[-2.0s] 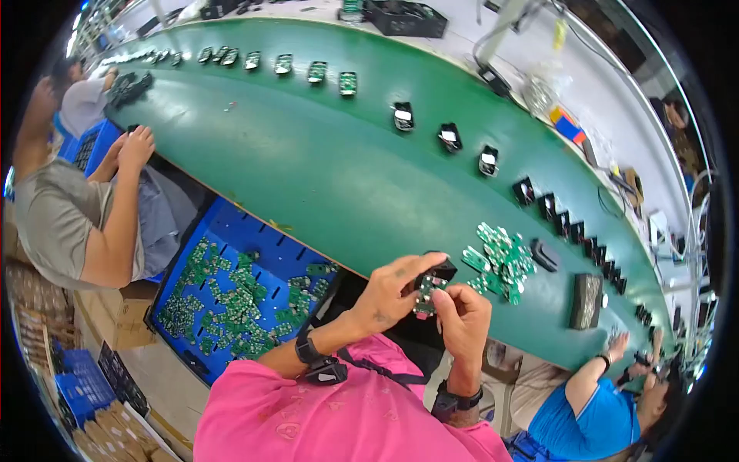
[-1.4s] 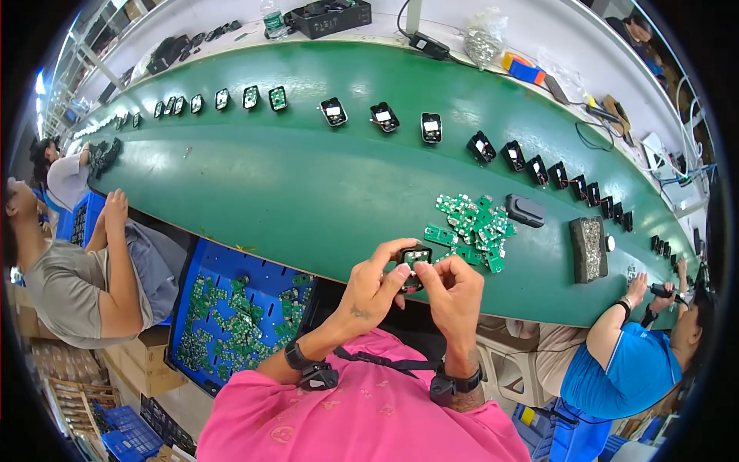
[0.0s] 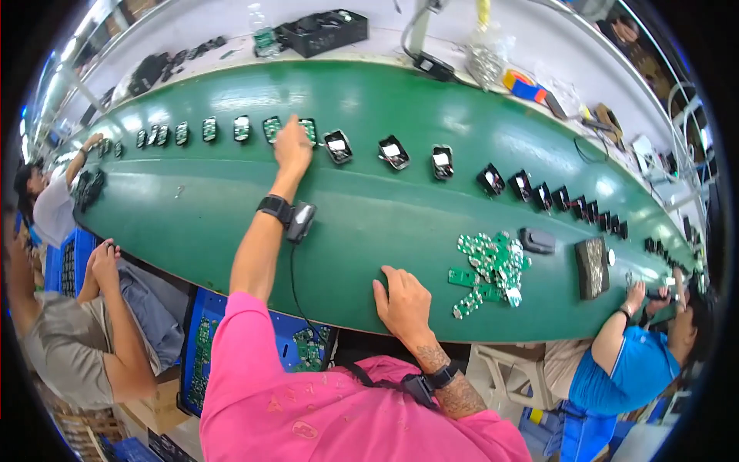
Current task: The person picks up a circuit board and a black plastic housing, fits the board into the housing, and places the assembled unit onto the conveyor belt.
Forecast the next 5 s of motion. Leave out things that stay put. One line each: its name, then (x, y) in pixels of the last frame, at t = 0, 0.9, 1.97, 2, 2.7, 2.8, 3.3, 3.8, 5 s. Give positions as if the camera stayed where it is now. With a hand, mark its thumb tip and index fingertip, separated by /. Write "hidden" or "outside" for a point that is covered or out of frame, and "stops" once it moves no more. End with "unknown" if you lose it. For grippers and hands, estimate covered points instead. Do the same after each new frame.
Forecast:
black plastic housing: (306, 132) (288, 137) stops
green circuit board: (306, 131) (288, 136) stops
black plastic housing: (338, 147) (409, 264) (409, 254) (409, 254) (418, 262) (418, 264) (424, 263) (442, 268) (451, 275)
green circuit board: (468, 304) (460, 314) (399, 270) (399, 269) (413, 267) (414, 270) (422, 276) (444, 288) (450, 293)
left hand: (303, 128)/(293, 117) (401, 288)/(409, 237) (366, 274)/(361, 262) (366, 274)/(362, 262) (408, 272)/(410, 245) (409, 272)/(411, 248) (415, 278)/(412, 248) (430, 292)/(423, 252) (429, 294)/(442, 263)
right hand: (377, 283)/(385, 270) (460, 313)/(476, 307) (410, 268)/(412, 259) (410, 267)/(412, 258) (423, 266)/(427, 254) (427, 269)/(434, 254) (422, 283)/(421, 276) (453, 291)/(452, 289) (446, 295)/(448, 293)

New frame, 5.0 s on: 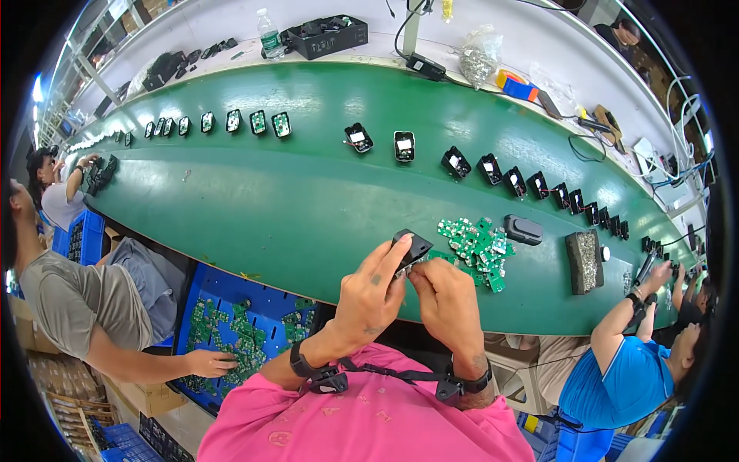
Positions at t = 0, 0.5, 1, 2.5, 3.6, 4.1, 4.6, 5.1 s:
black plastic housing: (412, 248) (400, 263) (410, 271) (425, 290) (315, 132) (307, 129) stops
green circuit board: (410, 266) (403, 272) (417, 286) (425, 290) (315, 131) (307, 128) stops
black plastic housing: (358, 137) (358, 137) (358, 137) (358, 137) (358, 137) (358, 137) (400, 253) (404, 250)
green circuit board: hidden hidden hidden (450, 264) (450, 264) (450, 264) (448, 267) (394, 303)
left hand: (397, 274)/(407, 238) (385, 264)/(398, 246) (402, 267)/(412, 245) (415, 288)/(420, 264) (309, 131)/(310, 119) (355, 160)/(341, 122) (393, 276)/(405, 231) (383, 297)/(391, 314)
right hand: (414, 275)/(416, 273) (413, 273)/(417, 278) (429, 282)/(426, 282) (431, 284)/(438, 290) (373, 276)/(380, 266) (372, 272)/(378, 268) (448, 273)/(455, 262) (413, 297)/(414, 281)

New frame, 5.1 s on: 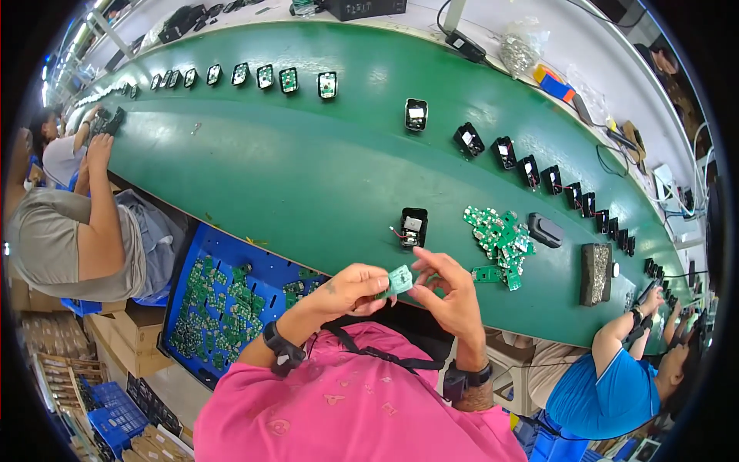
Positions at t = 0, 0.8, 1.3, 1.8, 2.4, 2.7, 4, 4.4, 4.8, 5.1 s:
black plastic housing: (413, 228) (413, 228) (419, 232) (424, 248) (426, 247) (435, 241) (448, 253) (440, 264) (444, 258) (452, 259)
green circuit board: (396, 282) (410, 236) (415, 233) (417, 250) (420, 258) (432, 257) (441, 261) (442, 276) (454, 262) (471, 273)
left hand: (385, 273)/(391, 292) (368, 247)/(372, 231) (413, 245)/(421, 214) (417, 258)/(426, 228) (422, 269)/(429, 231) (421, 263)/(429, 220) (436, 274)/(444, 223) (422, 247)/(438, 241) (430, 251)/(437, 233) (444, 268)/(449, 231)
right hand: (417, 277)/(420, 261) (423, 242)/(429, 251) (428, 238)/(434, 235) (430, 246)/(434, 248) (432, 258)/(435, 256) (439, 268)/(444, 270) (459, 262)/(459, 264) (451, 282)/(452, 278) (451, 267)/(446, 271) (472, 276)/(468, 281)

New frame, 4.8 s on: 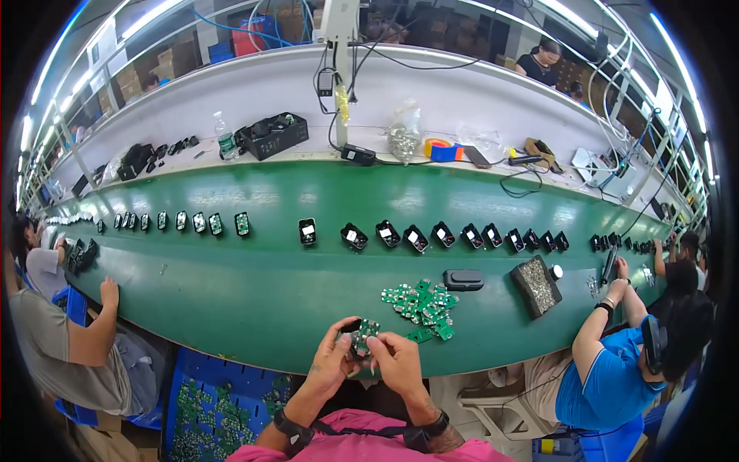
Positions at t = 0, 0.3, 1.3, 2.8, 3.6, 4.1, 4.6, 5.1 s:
black plastic housing: (356, 335) (359, 333) (368, 338) (282, 247) hidden hidden hidden hidden
green circuit board: (365, 336) (377, 339) (368, 337) (282, 246) hidden hidden hidden hidden
black plastic housing: (307, 232) (307, 232) (307, 232) (307, 232) (295, 231) (355, 317) stops
green circuit board: (420, 336) (420, 336) (420, 336) (420, 336) (419, 343) (390, 346) (365, 345) (361, 325)
left hand: (347, 335)/(352, 319) (362, 344)/(358, 314) (362, 343)/(366, 323) (277, 244)/(276, 236) (297, 246)/(290, 217) (354, 342)/(337, 309) (353, 350)/(353, 339) (331, 331)/(325, 312)
right hand: (369, 342)/(369, 346) (385, 342)/(386, 347) (375, 343)/(386, 349) (344, 341)/(352, 324) (423, 352)/(424, 336) (395, 350)/(397, 345) (379, 345)/(380, 341) (373, 326)/(375, 320)

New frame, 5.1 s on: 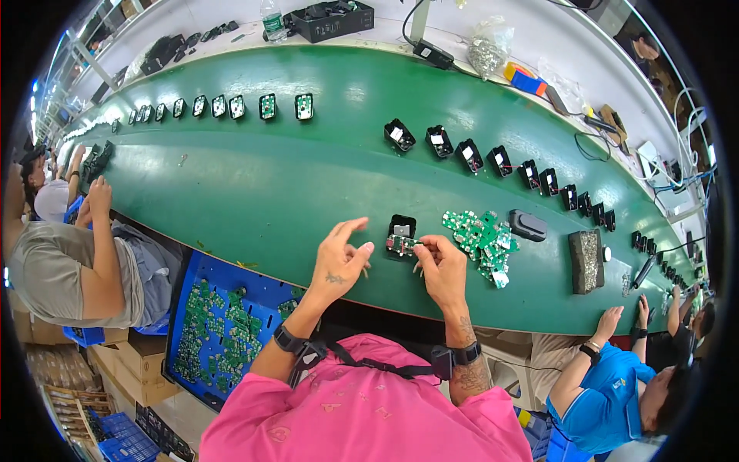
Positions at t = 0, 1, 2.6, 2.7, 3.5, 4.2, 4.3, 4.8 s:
black plastic housing: (401, 234) (412, 236) (434, 244) (434, 245) (421, 253) (433, 263) (437, 257) (456, 274)
green circuit board: (403, 244) (406, 247) (426, 267) (427, 268) (422, 266) (444, 269) (450, 270) (460, 278)
left hand: (368, 246)/(365, 221) (402, 255)/(404, 219) (417, 267)/(429, 220) (418, 268)/(430, 222) (417, 268)/(418, 229) (430, 255)/(438, 237) (432, 254)/(439, 232) (446, 274)/(458, 238)
right hand: (418, 249)/(421, 242) (413, 254)/(416, 252) (435, 269)/(438, 269) (435, 270)/(439, 270) (436, 265)/(442, 267) (450, 268)/(448, 272) (458, 269)/(455, 276) (463, 277)/(462, 287)

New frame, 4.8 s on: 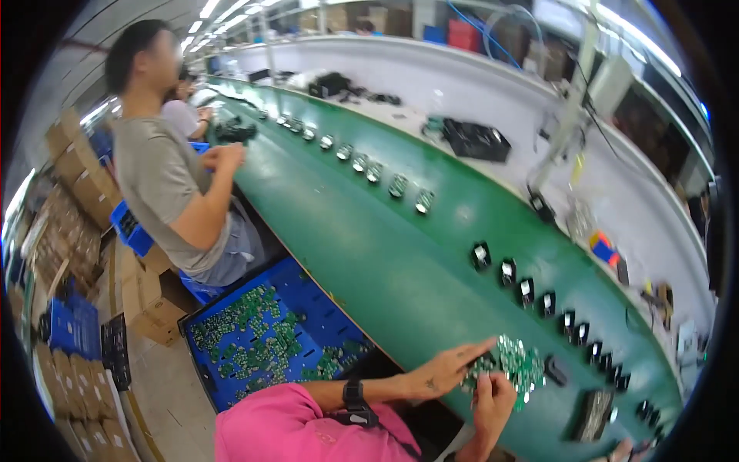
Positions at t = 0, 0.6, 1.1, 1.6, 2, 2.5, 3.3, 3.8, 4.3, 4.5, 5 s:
black plastic housing: (478, 367) (475, 369) (476, 362) (488, 366) (443, 251) (436, 209) stops
green circuit board: (480, 370) (476, 369) (478, 361) (489, 364) (444, 250) (437, 208) stops
black plastic housing: (480, 255) (480, 255) (480, 255) (480, 255) (480, 255) (480, 255) (480, 255) (475, 337) stops
green circuit board: hidden hidden hidden hidden hidden hidden (501, 368) (464, 373) (483, 344) (479, 345) (476, 354)
left hand: (469, 368)/(491, 342) (467, 367)/(477, 349) (468, 359)/(477, 344) (476, 366)/(485, 348) (441, 246)/(445, 237) (448, 235)/(444, 204) (465, 359)/(473, 332) (467, 341)/(473, 324) (475, 336)/(477, 328) (475, 332)/(472, 331) (470, 342)/(476, 333)
right hand: (481, 375)/(477, 384) (478, 372)/(475, 383) (478, 368)/(478, 379) (485, 366)/(496, 348) (437, 350)/(450, 343) (433, 347)/(441, 343) (496, 368)/(507, 361) (474, 373)/(475, 374) (494, 345)/(493, 345) (492, 345)/(490, 344) (490, 351)/(487, 351)

